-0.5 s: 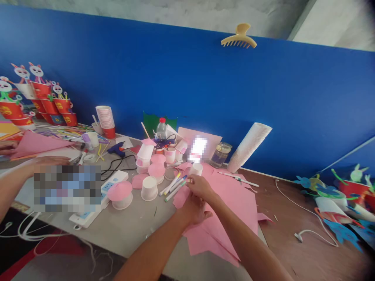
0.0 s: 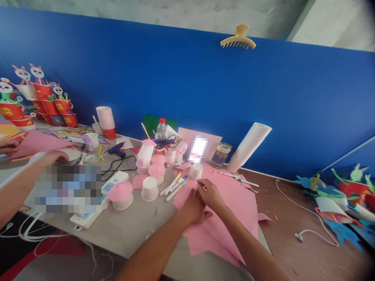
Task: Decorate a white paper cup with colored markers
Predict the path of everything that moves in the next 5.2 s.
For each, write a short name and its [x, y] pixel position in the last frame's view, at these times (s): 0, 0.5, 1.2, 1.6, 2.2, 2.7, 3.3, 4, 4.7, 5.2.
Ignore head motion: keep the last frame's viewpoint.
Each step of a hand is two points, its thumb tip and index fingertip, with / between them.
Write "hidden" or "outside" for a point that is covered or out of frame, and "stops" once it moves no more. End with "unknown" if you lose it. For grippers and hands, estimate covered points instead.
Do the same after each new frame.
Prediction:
pink paper sheet: [226, 213] [226, 213] [231, 215] [227, 213] [235, 229] [239, 228] [239, 224] [237, 222] [225, 231] [225, 231]
left hand: [212, 213]/[210, 198] [209, 208]/[210, 195] [210, 196]/[208, 185] [207, 194]/[208, 183] [201, 196]/[208, 187] [201, 194]/[208, 187] [198, 192]/[205, 181] [196, 194]/[203, 192] [197, 194]/[203, 190] [196, 200]/[199, 194]
right hand: [200, 185]/[195, 182] [217, 218]/[224, 203] [228, 209]/[225, 201] [229, 205]/[229, 197] [210, 226]/[203, 213] [210, 235]/[201, 228] [199, 221]/[199, 205] [215, 201]/[214, 193] [223, 183]/[218, 180] [177, 184]/[172, 184]

